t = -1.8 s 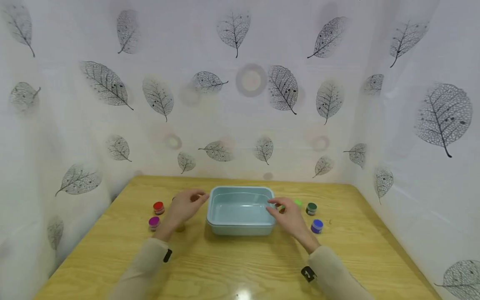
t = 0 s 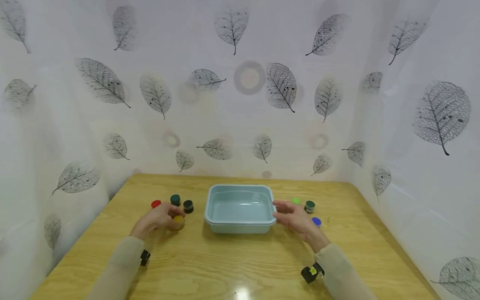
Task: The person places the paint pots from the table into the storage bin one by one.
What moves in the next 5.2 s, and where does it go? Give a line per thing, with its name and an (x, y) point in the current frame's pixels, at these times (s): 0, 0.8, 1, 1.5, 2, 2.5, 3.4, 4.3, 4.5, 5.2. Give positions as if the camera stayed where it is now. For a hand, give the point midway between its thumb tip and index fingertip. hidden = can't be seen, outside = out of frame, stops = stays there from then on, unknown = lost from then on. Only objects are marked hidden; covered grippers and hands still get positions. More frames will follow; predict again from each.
yellow paint pot: (179, 222) (190, 198) (191, 196) (203, 195) (214, 194) (225, 193) (246, 199) (250, 204) (250, 205) (253, 206)
left hand: (181, 222) (192, 195) (194, 194) (203, 192) (217, 195) (227, 194) (247, 201) (250, 206) stops

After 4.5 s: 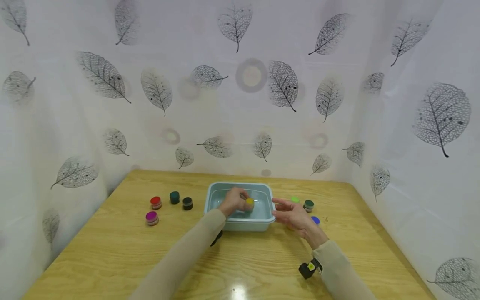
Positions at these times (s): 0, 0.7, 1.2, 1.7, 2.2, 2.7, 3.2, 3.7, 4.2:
left hand: (250, 205) (252, 205) (253, 205) (254, 204) (251, 199) (241, 193) (222, 186) (203, 189) (181, 198)

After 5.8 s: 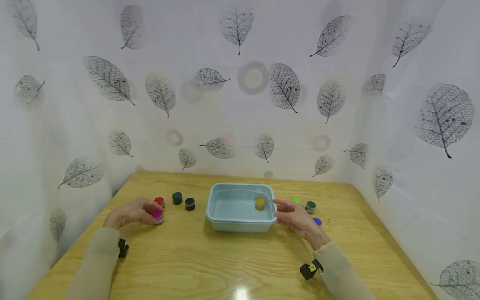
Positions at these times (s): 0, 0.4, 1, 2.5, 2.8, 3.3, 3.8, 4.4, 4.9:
magenta paint pot: (157, 217) (160, 214) (174, 206) (214, 195) (223, 197) (235, 200) (246, 204) (254, 210) (258, 212)
left hand: (160, 218) (162, 214) (175, 208) (217, 196) (227, 198) (239, 202) (248, 206) (256, 213) (259, 215)

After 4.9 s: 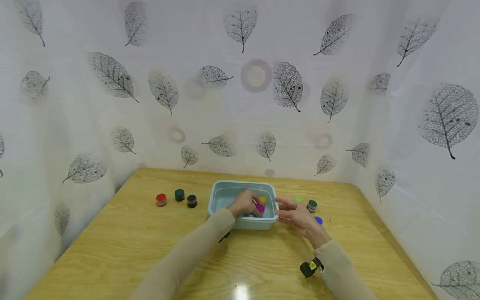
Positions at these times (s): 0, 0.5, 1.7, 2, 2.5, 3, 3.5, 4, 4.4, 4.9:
left hand: (260, 213) (261, 212) (254, 202) (247, 194) (229, 184) (202, 186) (195, 193) (194, 202) stops

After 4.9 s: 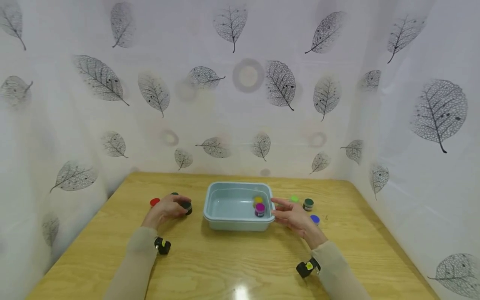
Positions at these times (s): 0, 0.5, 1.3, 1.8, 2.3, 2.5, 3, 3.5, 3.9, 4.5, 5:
black paint pot: (187, 208) (188, 207) (195, 189) (207, 185) (224, 188) (227, 189) (234, 193) (239, 197) (244, 199) (245, 204) (244, 205)
left hand: (187, 208) (189, 205) (196, 187) (210, 185) (226, 188) (229, 190) (236, 193) (241, 197) (246, 200) (246, 205) (245, 205)

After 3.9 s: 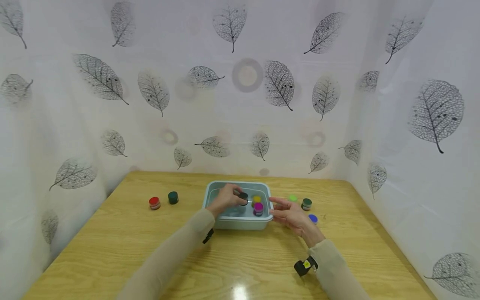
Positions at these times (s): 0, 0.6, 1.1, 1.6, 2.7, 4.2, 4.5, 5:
left hand: (245, 199) (245, 204) (243, 204) (244, 202) (243, 199) (213, 183) (203, 185) (188, 185)

